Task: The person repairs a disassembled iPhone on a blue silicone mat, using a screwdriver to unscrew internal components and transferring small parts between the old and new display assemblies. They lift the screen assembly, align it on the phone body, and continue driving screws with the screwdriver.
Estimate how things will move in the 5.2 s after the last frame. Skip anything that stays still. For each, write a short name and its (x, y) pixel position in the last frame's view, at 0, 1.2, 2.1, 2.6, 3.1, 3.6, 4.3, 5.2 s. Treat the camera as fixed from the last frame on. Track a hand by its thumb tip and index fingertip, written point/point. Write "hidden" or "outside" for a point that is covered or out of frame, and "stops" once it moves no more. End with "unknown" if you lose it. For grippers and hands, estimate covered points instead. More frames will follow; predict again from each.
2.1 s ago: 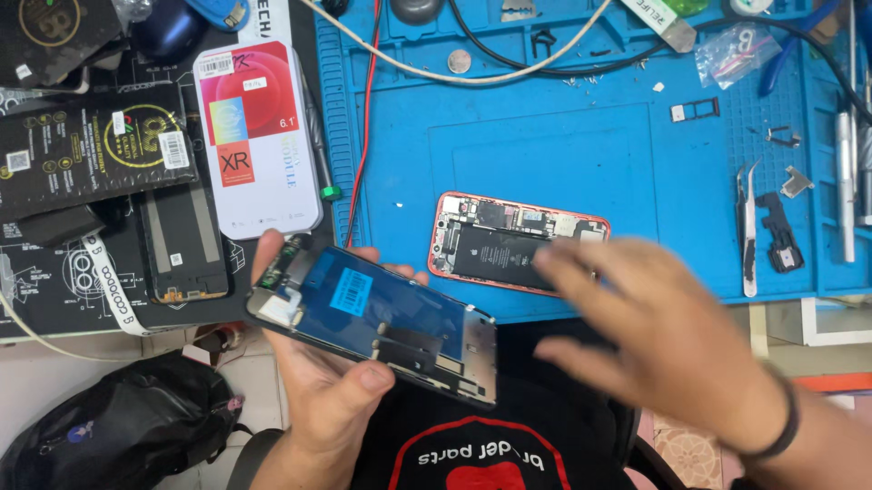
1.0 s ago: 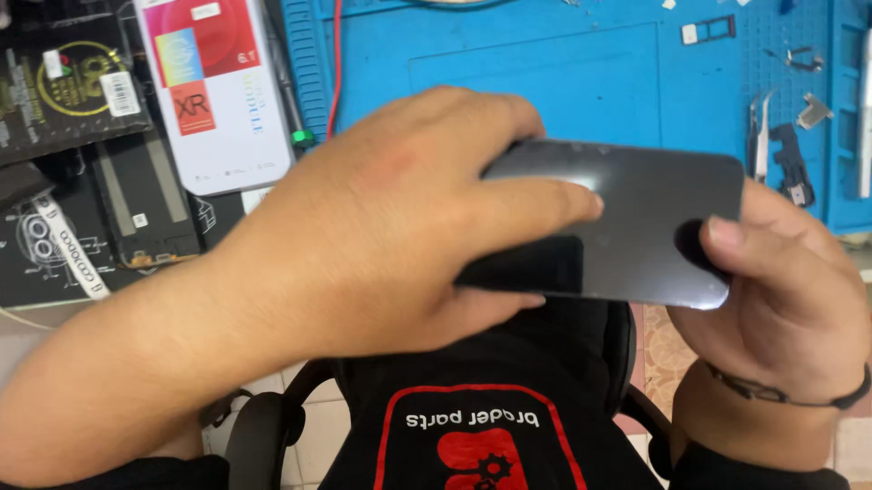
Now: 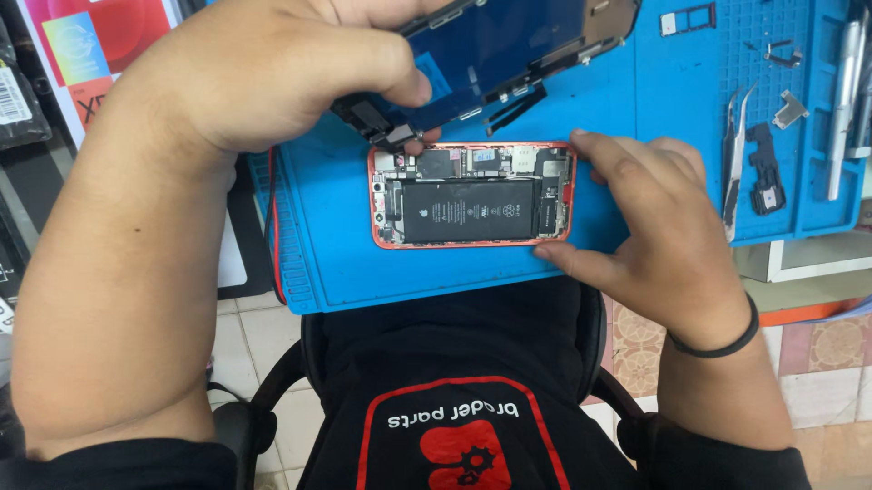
black iPhone display assembly with blue backing: (484, 57) (489, 58) (492, 63) (496, 72) (486, 75) (474, 80) (461, 83) (454, 76)
open coral iPhone body with battery: (471, 195) (474, 180) (480, 177) (476, 183) (462, 183) stops
left hand: (414, 91)/(498, 11) (441, 89)/(492, 46) (446, 75)/(482, 29) (447, 81)/(475, 36) (445, 90)/(472, 46) (441, 93)/(473, 56) stops
right hand: (545, 252)/(579, 139) (531, 236)/(578, 117) (529, 233)/(592, 110) (556, 212)/(624, 99) (538, 189)/(541, 143) (487, 183)/(469, 143) (483, 174)/(455, 145) (485, 168)/(459, 145)

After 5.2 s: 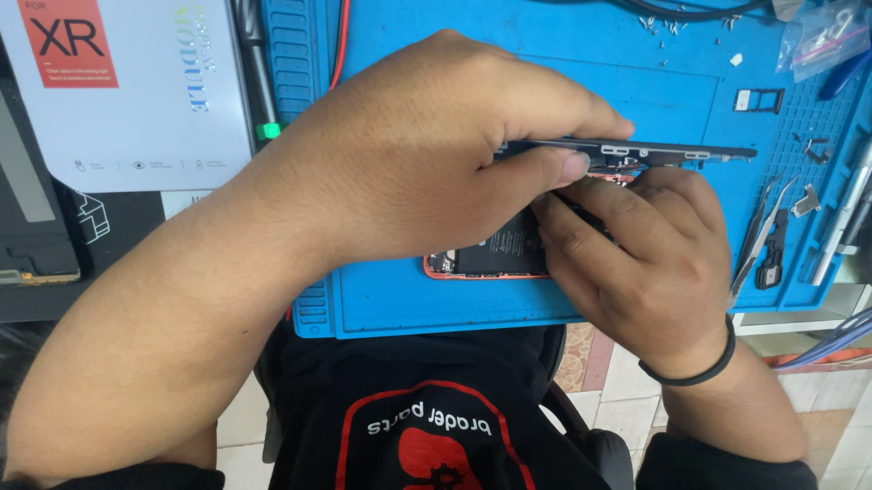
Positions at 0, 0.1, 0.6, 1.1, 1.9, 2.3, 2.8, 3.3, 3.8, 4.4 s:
right hand: (553, 225)/(539, 200) (551, 228)/(538, 197) (551, 226)/(545, 194) (547, 220)/(539, 192) (548, 222)/(542, 196) (549, 223)/(544, 194) (544, 219)/(538, 191) (544, 222)/(538, 193) (525, 246)/(554, 190) (523, 233)/(552, 189)

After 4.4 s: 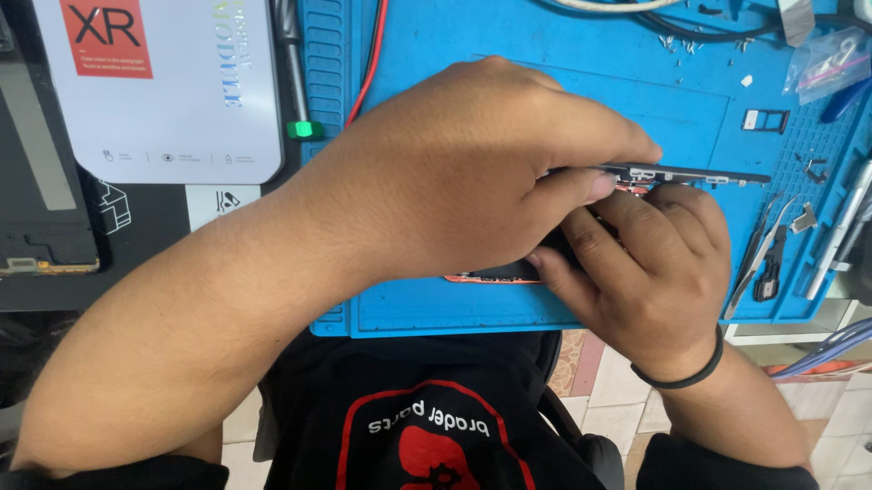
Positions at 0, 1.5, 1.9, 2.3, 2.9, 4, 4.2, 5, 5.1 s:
black iPhone display assembly with blue backing: (613, 171) (614, 177) (612, 173) (616, 180) (623, 190) (598, 180) (599, 176) stops
left hand: (612, 189)/(645, 162) (611, 192)/(646, 164) (606, 193)/(643, 157) (601, 195)/(641, 154) (577, 204)/(627, 159) (541, 199)/(607, 166) stops
right hand: (535, 245)/(567, 203) (506, 266)/(563, 201) (495, 294)/(556, 209) (520, 260)/(554, 214) (462, 225)/(503, 244) (479, 246)/(486, 241) (479, 247)/(484, 248) stops

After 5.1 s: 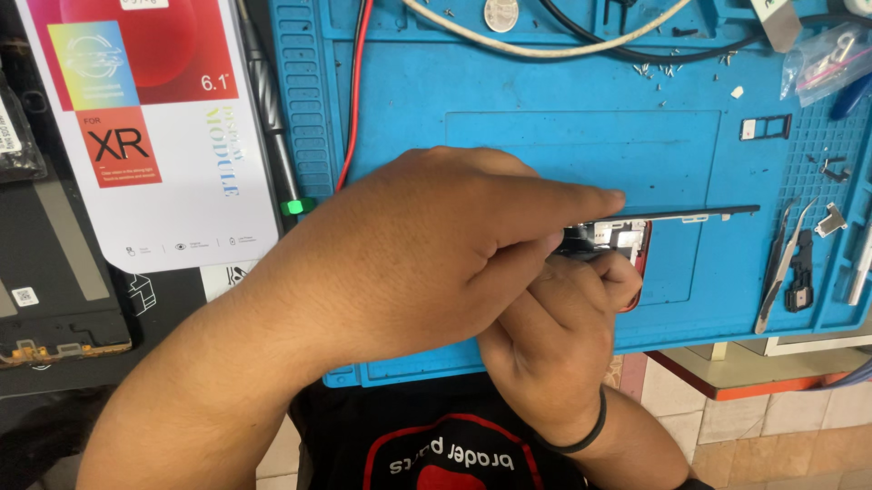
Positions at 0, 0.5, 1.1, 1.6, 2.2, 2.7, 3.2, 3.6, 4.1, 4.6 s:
left hand: (533, 247)/(607, 209) (535, 248)/(607, 213) (542, 247)/(608, 212) (541, 244)/(609, 209) (543, 244)/(613, 208) (544, 242)/(617, 206) (546, 239)/(619, 204) (542, 242)/(618, 206) (545, 245)/(610, 211) (552, 253)/(615, 211)
right hand: (485, 286)/(484, 291) (478, 289)/(487, 288) (475, 288)/(493, 291) (484, 287)/(499, 287) (478, 288)/(498, 293) (483, 289)/(493, 289) (463, 302)/(508, 265) (456, 295)/(502, 263) (444, 307)/(495, 262) (430, 309)/(487, 273)

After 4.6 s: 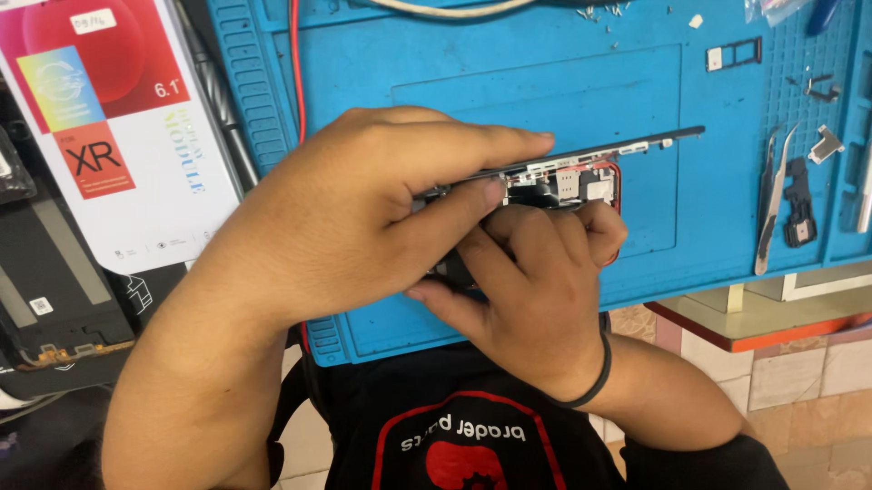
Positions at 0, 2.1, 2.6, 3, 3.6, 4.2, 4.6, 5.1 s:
black iPhone display assembly with blue backing: (538, 163) (553, 158) (545, 168) (537, 162) (533, 165) (518, 165) (511, 163) (525, 153)
small silver metal bracket: (824, 146) hidden (524, 227) (506, 224) hidden hidden hidden hidden
left hand: (492, 194)/(547, 144) (497, 190)/(543, 130) (492, 190)/(541, 147) (487, 183)/(542, 140) (490, 182)/(542, 146) (484, 176)/(532, 136) (480, 171)/(529, 142) (480, 171)/(531, 131)
right hand: (408, 273)/(457, 232) (721, 271)/(738, 259) (533, 251)/(548, 223) (515, 244)/(512, 203) (484, 227)/(500, 221) (483, 226)/(494, 227) (479, 235)/(477, 213) (459, 250)/(470, 232)

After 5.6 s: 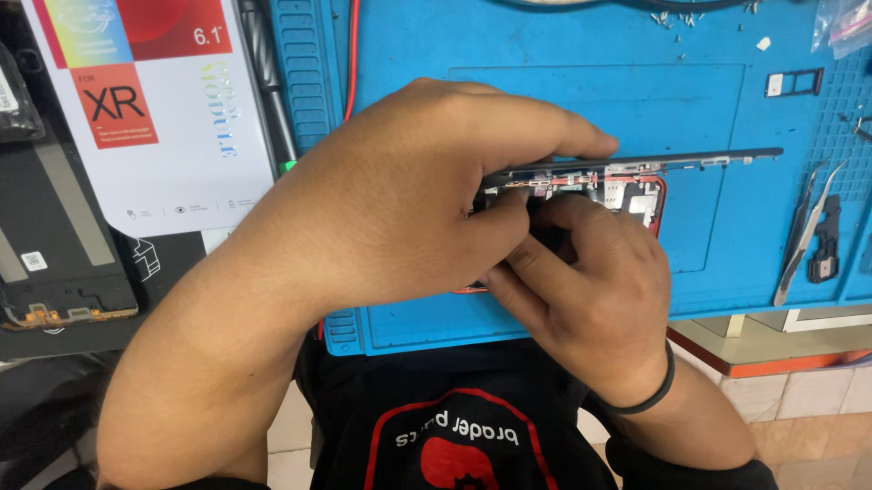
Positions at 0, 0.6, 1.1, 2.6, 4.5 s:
black iPhone display assembly with blue backing: (613, 166) (620, 171) (618, 175) (515, 176) (627, 188)
left hand: (508, 201)/(602, 148) (561, 189)/(602, 164) (553, 197)/(595, 156) (482, 209)/(493, 157) (580, 212)/(611, 175)
right hand: (489, 264)/(503, 233) (482, 256)/(496, 228) (460, 284)/(491, 232) outside unknown

